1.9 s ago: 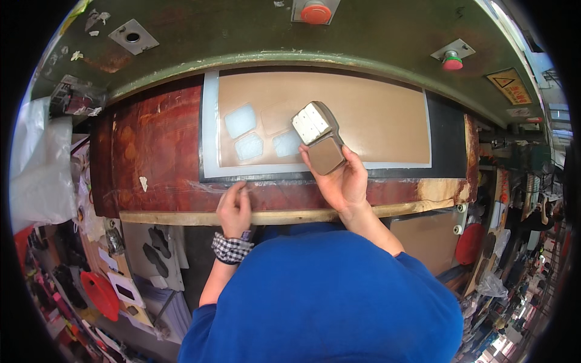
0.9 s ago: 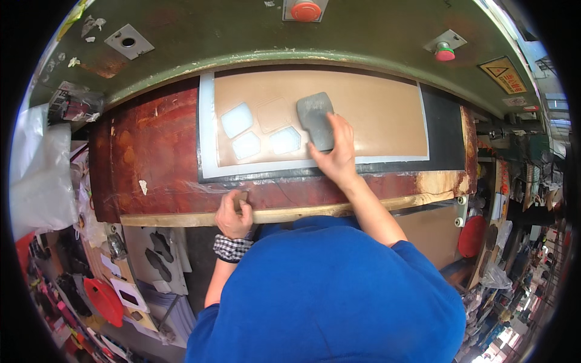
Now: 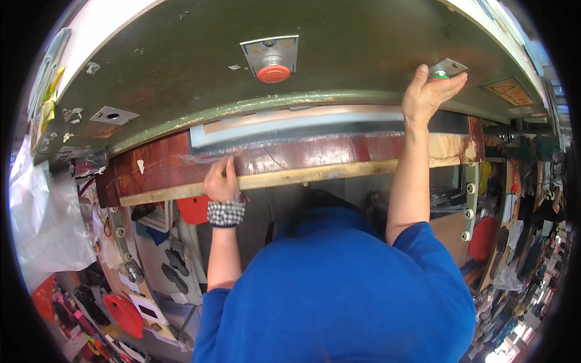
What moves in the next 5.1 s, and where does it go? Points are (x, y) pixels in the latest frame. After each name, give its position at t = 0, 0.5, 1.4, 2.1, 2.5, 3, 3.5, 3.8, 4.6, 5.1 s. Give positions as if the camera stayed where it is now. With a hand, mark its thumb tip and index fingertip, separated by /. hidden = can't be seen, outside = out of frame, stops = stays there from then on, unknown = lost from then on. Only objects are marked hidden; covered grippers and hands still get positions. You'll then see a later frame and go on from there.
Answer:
grey metal cutting die: (303, 148) (303, 148) (359, 189) (351, 186) (355, 146) (355, 146) (355, 146) (355, 146) (375, 187) (373, 184)
stack of cut leather pieces: hidden hidden hidden (259, 198) (256, 220) (252, 166) (253, 177) (262, 201) (338, 213) (297, 199)
red wooden sliding press table: (295, 153) (299, 166) (300, 241) (300, 241) (301, 208) (305, 152) (314, 166) (309, 197) (316, 233) (316, 233)
left hand: (230, 160)/(228, 160) (236, 168)/(232, 174) (292, 201)/(284, 185) (255, 197)/(250, 196) (248, 210)/(246, 207) (245, 157)/(239, 160) (246, 166)/(241, 168) (253, 192)/(250, 192) (335, 206)/(333, 201) (354, 210)/(349, 205)
right hand: (417, 64)/(464, 76) (353, 169)/(353, 167) (375, 183)/(370, 157) (347, 179)/(375, 147) (362, 134)/(398, 113) (406, 74)/(455, 82) (358, 169)/(359, 166) (344, 152)/(368, 128) (383, 190)/(384, 167) (384, 191)/(382, 169)

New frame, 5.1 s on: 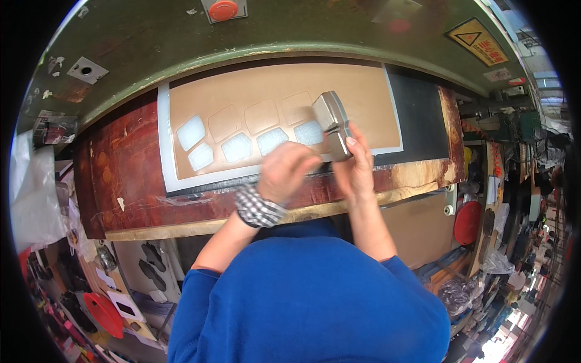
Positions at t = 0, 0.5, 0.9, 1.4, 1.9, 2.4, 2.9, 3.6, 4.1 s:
grey metal cutting die: (333, 125) (340, 107) (344, 109) (339, 75) (339, 75) (339, 75) (338, 92) (339, 113) (331, 128)
stack of cut leather pieces: (255, 155) (222, 149) (224, 153) (218, 146) (223, 128) (218, 133) (240, 180) (260, 187) (301, 133)
red wooden sliding press table: (280, 194) (280, 194) (280, 194) (277, 155) (282, 117) (308, 121) (283, 167) (285, 181) (285, 181)
left hand: (316, 160)/(310, 153) (223, 141)/(214, 137) (225, 144)/(216, 140) (216, 138)/(205, 131) (219, 121)/(212, 114) (217, 121)/(210, 112) (242, 174)/(235, 166) (267, 185)/(255, 162) (310, 140)/(298, 118)
right hand: (349, 138)/(347, 121) (366, 86)/(349, 62) (328, 129)/(360, 102) (362, 74)/(397, 63) (356, 28)/(409, 30) (318, 130)/(322, 129) (322, 115)/(355, 90) (355, 139)/(352, 123) (347, 155)/(344, 139)

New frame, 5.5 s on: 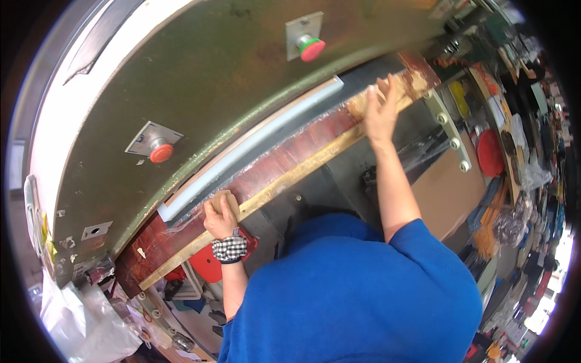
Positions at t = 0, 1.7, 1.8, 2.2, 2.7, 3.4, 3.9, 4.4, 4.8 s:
grey metal cutting die: hidden (338, 109) (338, 109) (338, 109) (343, 138) (409, 132) stops
tan leather sheet: (245, 145) (245, 145) (245, 145) (245, 145) (245, 145) (269, 160) (275, 176) (275, 179) (270, 174)
stack of cut leather pieces: (225, 205) hidden hidden hidden (331, 236) (218, 254) (213, 282) (258, 229) (308, 171)
red wooden sliding press table: (274, 166) (362, 128) (362, 128) (313, 208) (300, 226) (309, 238) stops
left hand: (222, 196)/(215, 199) (254, 177)/(238, 186) (254, 178)/(237, 187) (289, 228)/(281, 231) (330, 231)/(324, 235) (211, 244)/(201, 252) (207, 270)/(198, 274) (347, 180)/(338, 171) (309, 165)/(304, 156)
right hand: (368, 88)/(388, 78) (464, 32)/(464, 32) (464, 31)/(464, 32) (447, 29)/(444, 27) (340, 163)/(346, 122) (403, 142)/(413, 129) (383, 162)/(390, 153) (381, 176)/(365, 167) (381, 165)/(360, 157)

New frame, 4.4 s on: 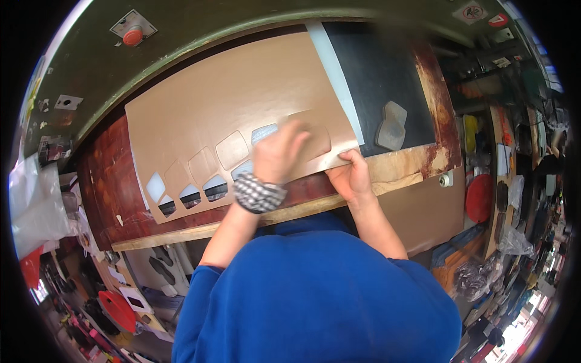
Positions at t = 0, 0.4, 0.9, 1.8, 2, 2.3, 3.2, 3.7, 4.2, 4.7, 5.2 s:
tan leather sheet: (241, 123) (237, 115) (240, 120) (232, 120) (231, 122) (236, 122) (226, 125) (223, 123) (214, 128) (231, 118) (243, 134)
stack of cut leather pieces: (192, 163) (273, 116) (228, 119) (246, 174) (244, 161) (153, 128) (152, 170) (149, 176) (151, 195) (122, 200) (89, 142)
left hand: (298, 138)/(291, 124) (266, 110)/(266, 102) (236, 113)/(230, 101) (278, 150)/(272, 134) (258, 134)/(248, 121) (162, 114)/(152, 110) (171, 146)/(163, 137) (160, 152)/(154, 147) (177, 165)/(165, 156) (138, 186)/(127, 181) (157, 172)/(143, 164)
right hand: (341, 151)/(328, 135) (342, 137)/(324, 122) (328, 159)/(321, 143) (297, 155)/(285, 160) (290, 160)/(279, 166) (304, 166)/(296, 155) (235, 187)/(254, 146) (211, 176)/(229, 146) (188, 182)/(190, 148) (284, 177)/(278, 167) (364, 172)/(355, 170)

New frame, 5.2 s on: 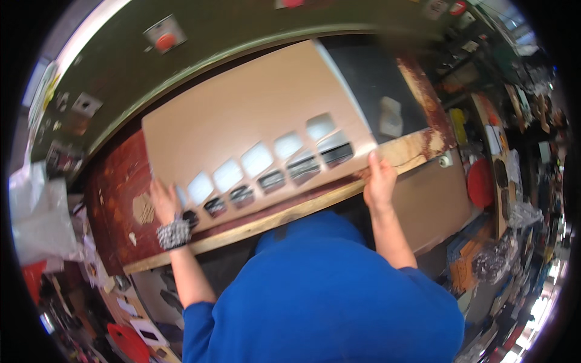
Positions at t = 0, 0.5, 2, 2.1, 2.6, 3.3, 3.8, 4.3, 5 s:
grey metal cutting die: (390, 117) (390, 114) (170, 125) (170, 125) (170, 132) (171, 143) (189, 132) (172, 103) (172, 103)
tan leather sheet: (259, 136) (251, 134) (202, 111) (202, 111) (202, 111) (202, 111) (202, 111) (202, 111) (223, 111)
red wooden sliding press table: (283, 208) (283, 208) (213, 172) (213, 162) (212, 147) (198, 204) (198, 204) (199, 146) (218, 154)
left hand: (170, 185)/(155, 178) (169, 194)/(158, 190) (171, 170)/(167, 166) (172, 159)/(170, 159) (172, 149)/(172, 153) (192, 202)/(192, 206) (193, 203)/(191, 205) (174, 157)/(173, 160) (156, 158)/(153, 157)
right hand: (372, 154)/(364, 155) (379, 128)/(399, 108) (289, 3)/outside (285, 8)/(337, 2) (265, 117)/(269, 111) (166, 163)/(169, 122) (196, 155)/(194, 108) (282, 12)/(334, 6) (347, 78)/(346, 84)

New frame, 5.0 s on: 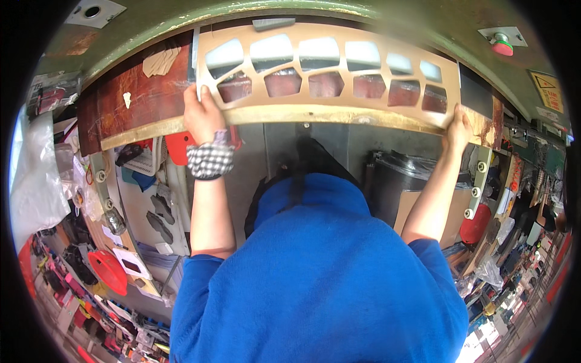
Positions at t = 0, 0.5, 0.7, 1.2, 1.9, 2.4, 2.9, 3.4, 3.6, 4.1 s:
grey metal cutting die: (273, 24) (270, 64) (285, 76) (321, 70) (315, 51) (312, 40) (351, 76) (358, 79) (358, 79) hidden
tan leather sheet: (327, 64) (329, 93) (329, 98) (327, 98) (323, 68) (324, 75) (324, 108) (324, 104) (322, 93) (316, 69)
red wooden sliding press table: (295, 109) (288, 171) (284, 190) (283, 178) (305, 98) (302, 131) (284, 197) (295, 180) (299, 154) (319, 98)
left hand: (206, 88)/(199, 84) (215, 143)/(209, 144) (220, 160)/(214, 159) (218, 146)/(213, 147) (200, 66)/(196, 74) (203, 106)/(201, 112) (221, 168)/(211, 167) (217, 152)/(207, 153) (211, 123)/(201, 126) (193, 72)/(190, 78)
right hand: (456, 105)/(450, 107) (269, 105)/(291, 53) (274, 110)/(310, 60) (325, 91)/(367, 53) (452, 68)/(475, 81) (441, 98)/(452, 96) (350, 106)/(381, 70) (387, 86)/(425, 64) (491, 45)/(512, 65) (453, 70)/(472, 80)

